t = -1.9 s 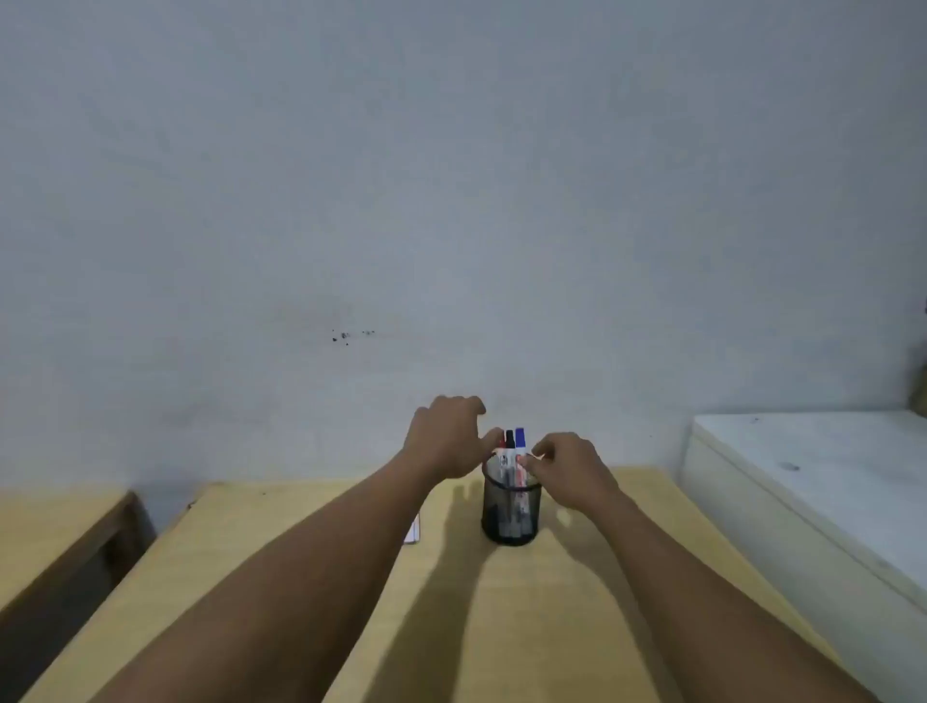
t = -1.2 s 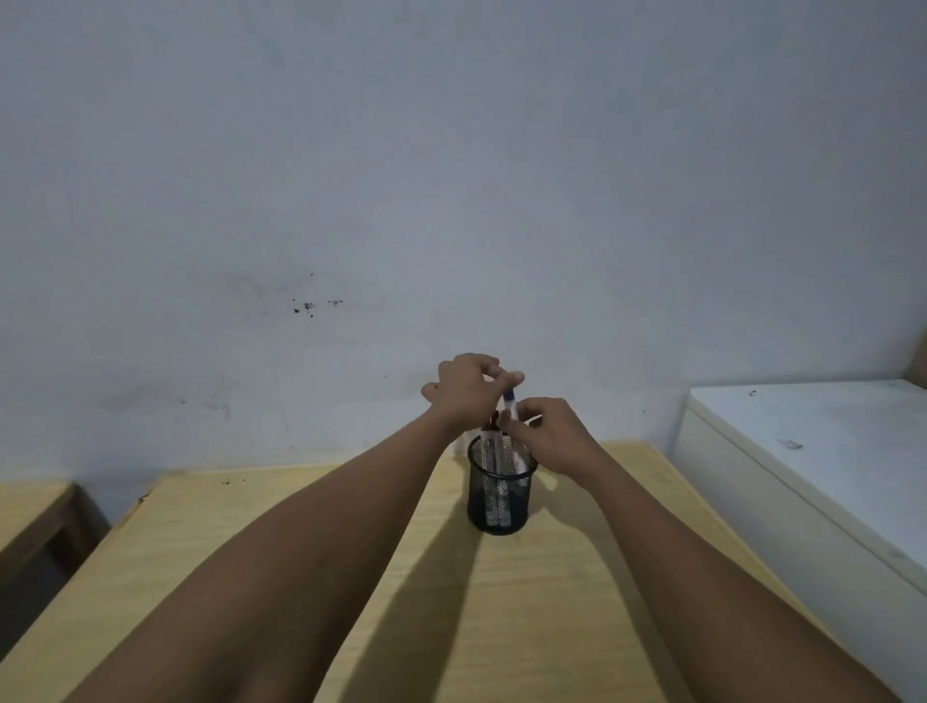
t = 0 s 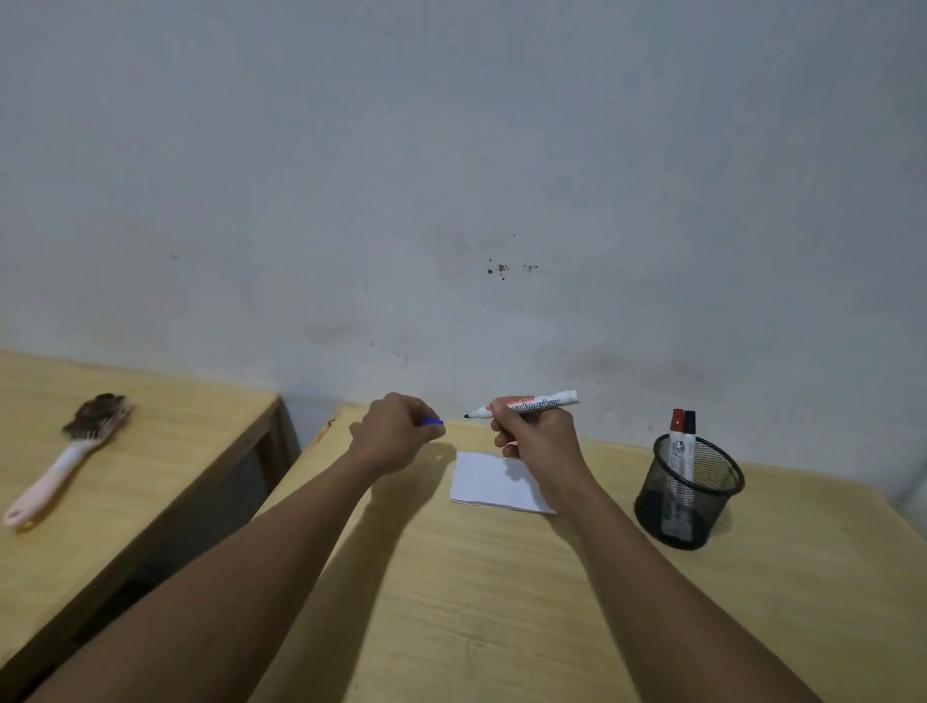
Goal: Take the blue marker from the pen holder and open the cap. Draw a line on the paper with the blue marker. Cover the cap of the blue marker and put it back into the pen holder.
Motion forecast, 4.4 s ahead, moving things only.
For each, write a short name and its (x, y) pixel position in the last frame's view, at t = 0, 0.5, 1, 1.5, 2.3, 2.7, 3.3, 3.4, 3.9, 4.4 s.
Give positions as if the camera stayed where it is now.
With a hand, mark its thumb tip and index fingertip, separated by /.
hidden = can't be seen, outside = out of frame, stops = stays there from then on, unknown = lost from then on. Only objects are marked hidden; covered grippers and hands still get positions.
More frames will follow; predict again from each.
blue marker: (524, 404) (503, 427) (508, 431) (506, 430) (504, 433) (509, 430) (539, 409) (555, 401) (632, 364) (716, 382)
blue marker cap: (432, 423) (428, 443) (427, 445) (427, 445) (427, 445) (427, 445) (432, 426) (456, 413) (543, 365) (639, 361)
left hand: (445, 425)/(437, 432) (434, 443)/(421, 415) (468, 495)/(464, 476) (466, 509)/(459, 486) (468, 510)/(460, 486) (467, 510)/(460, 479) (441, 423)/(442, 422) (460, 406)/(457, 400) (550, 366)/(543, 354) (653, 359)/(644, 346)
right hand: (496, 403)/(490, 410) (480, 424)/(475, 435) (477, 434)/(479, 442) (476, 433)/(475, 441) (474, 437)/(473, 449) (476, 433)/(478, 443) (504, 405)/(505, 418) (520, 392)/(517, 405) (587, 343)/(568, 368) (694, 337)/(649, 375)

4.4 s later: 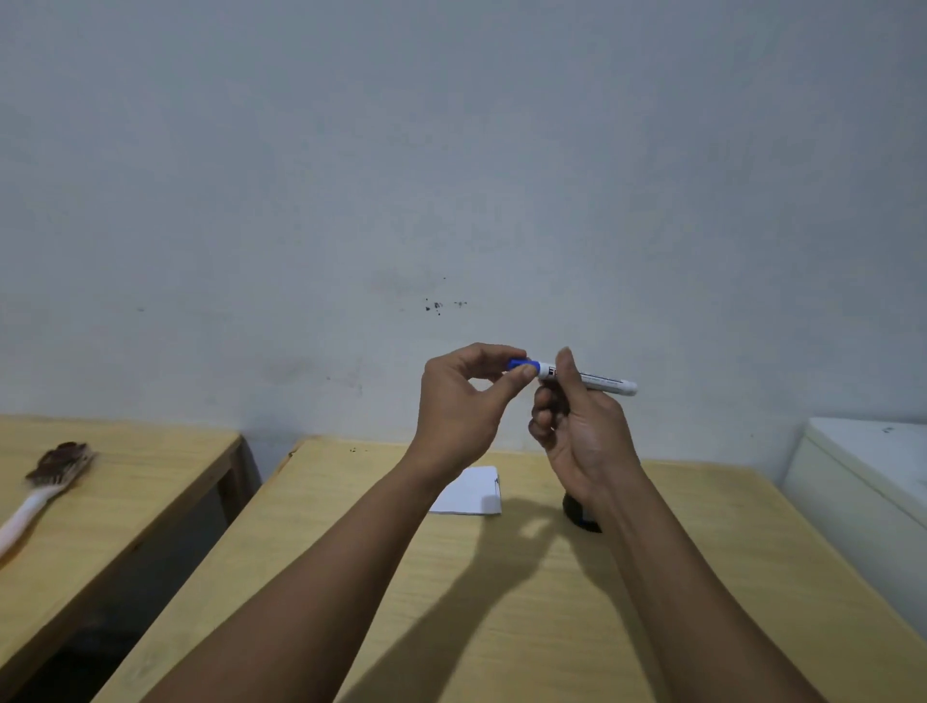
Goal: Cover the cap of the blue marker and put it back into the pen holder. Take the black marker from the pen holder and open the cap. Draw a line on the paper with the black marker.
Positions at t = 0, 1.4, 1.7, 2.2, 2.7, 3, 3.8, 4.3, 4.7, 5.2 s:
blue marker: (578, 378) (605, 464) stops
blue marker cap: (523, 367) (606, 424) stops
black marker: hidden (604, 431) (596, 359) (520, 358) (458, 404) (454, 437) (456, 451) stops
black marker cap: hidden (604, 394) (560, 323) (459, 344) (368, 406) (375, 425) (389, 466) stops
left hand: (532, 364)/(526, 356) (613, 380)/(601, 394) (562, 298)/(569, 323) (460, 328)/(477, 344) (371, 382)/(373, 390) (394, 450)/(384, 454) (416, 496)/(417, 492) (413, 519)/(414, 494) (411, 529)/(412, 489) (411, 529)/(412, 493)
right hand: (561, 346)/(535, 378) (626, 412)/(628, 391) (599, 375)/(605, 361) (488, 341)/(475, 349) (426, 399)/(428, 401) (426, 433)/(428, 436) (428, 449)/(430, 462) (427, 448)/(426, 464) stops

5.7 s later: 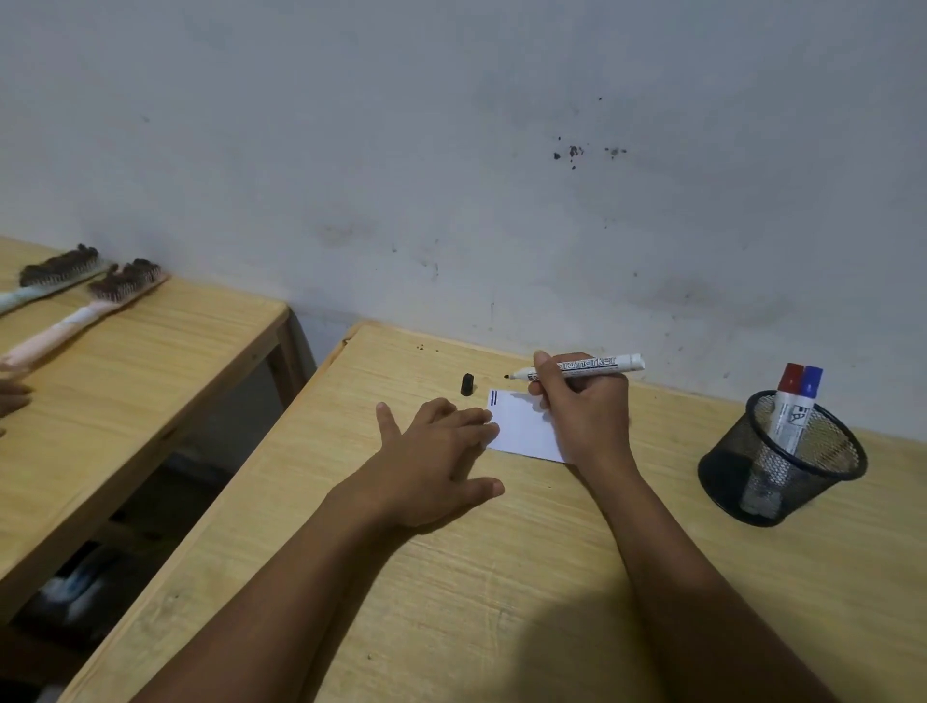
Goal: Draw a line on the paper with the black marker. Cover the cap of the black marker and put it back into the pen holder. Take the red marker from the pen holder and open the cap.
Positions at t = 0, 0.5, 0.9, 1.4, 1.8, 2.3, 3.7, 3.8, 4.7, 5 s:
black marker: (578, 367) (641, 366) (762, 347) outside outside outside (796, 438) stops
black marker cap: (468, 384) (462, 372) (608, 316) (890, 301) outside outside (815, 376) (809, 380) stops
red marker: (773, 435) (773, 435) (773, 435) (773, 435) (773, 435) (773, 435) (836, 307) (860, 282) (861, 257) (758, 297)
red marker cap: (791, 378) (791, 378) (791, 378) (791, 378) (791, 378) (791, 378) (798, 221) (780, 209) (680, 206) (577, 224)
left hand: (501, 477)/(499, 423) (471, 368)/(477, 363) (608, 286)/(604, 299) (908, 276)/(866, 263) outside outside (821, 227)/(812, 210) (817, 193)/(784, 200) (710, 151)/(700, 213) (601, 176)/(592, 225)
right hand: (541, 354)/(535, 374) (599, 347)/(592, 374) (711, 308)/(677, 332) outside outside (899, 345)/(901, 343) (905, 327)/(906, 285) outside/(923, 278) (772, 208)/(757, 198) (680, 259)/(690, 238)

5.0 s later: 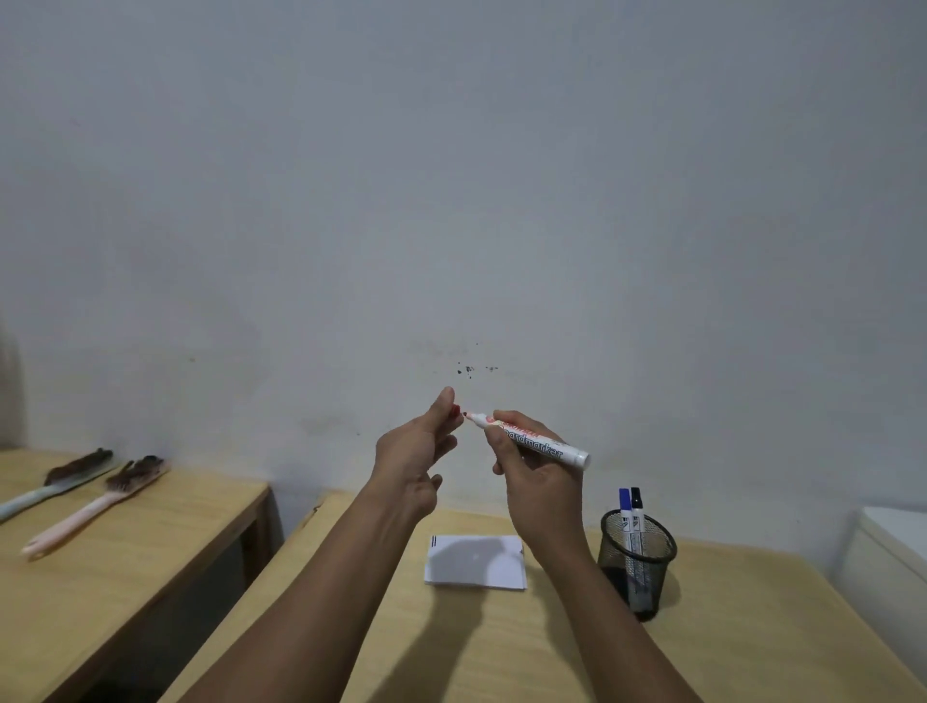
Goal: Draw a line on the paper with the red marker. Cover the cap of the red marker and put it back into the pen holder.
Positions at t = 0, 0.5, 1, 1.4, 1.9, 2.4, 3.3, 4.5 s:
red marker: (530, 441) (504, 497) (484, 509) (482, 520) (482, 517) (482, 520) (493, 509) (612, 423)
red marker cap: (455, 412) (410, 505) (413, 526) (413, 525) (413, 525) (413, 525) (413, 525) (514, 420)
left hand: (459, 391)/(464, 412) (422, 503)/(416, 502) (419, 517)/(411, 496) (438, 561)/(436, 548) (434, 571)/(436, 563) (433, 574)/(433, 569) (436, 572)/(436, 553) (510, 416)/(514, 417)
right hand: (492, 426)/(495, 416) (472, 491)/(472, 490) (456, 507)/(451, 513) (454, 519)/(453, 522) (452, 517)/(450, 521) (452, 519)/(450, 525) (463, 510)/(460, 514) (571, 412)/(561, 423)

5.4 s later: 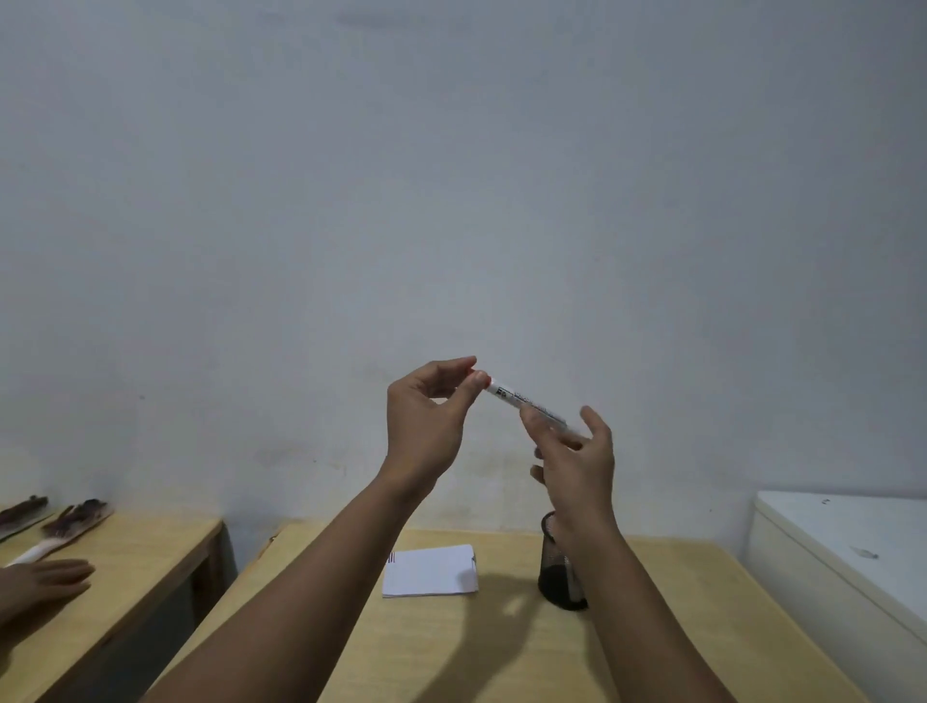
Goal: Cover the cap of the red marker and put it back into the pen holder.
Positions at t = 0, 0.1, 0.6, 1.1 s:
red marker: (529, 407) (517, 418) (576, 471) (589, 514)
red marker cap: (479, 377) (490, 378) (565, 431) (585, 474)
left hand: (485, 374)/(479, 359) (501, 377)/(500, 359) (576, 429)/(559, 411) (579, 574)/(553, 495)
right hand: (529, 405)/(569, 404) (543, 416)/(581, 394) (569, 455)/(576, 432) (584, 493)/(580, 462)

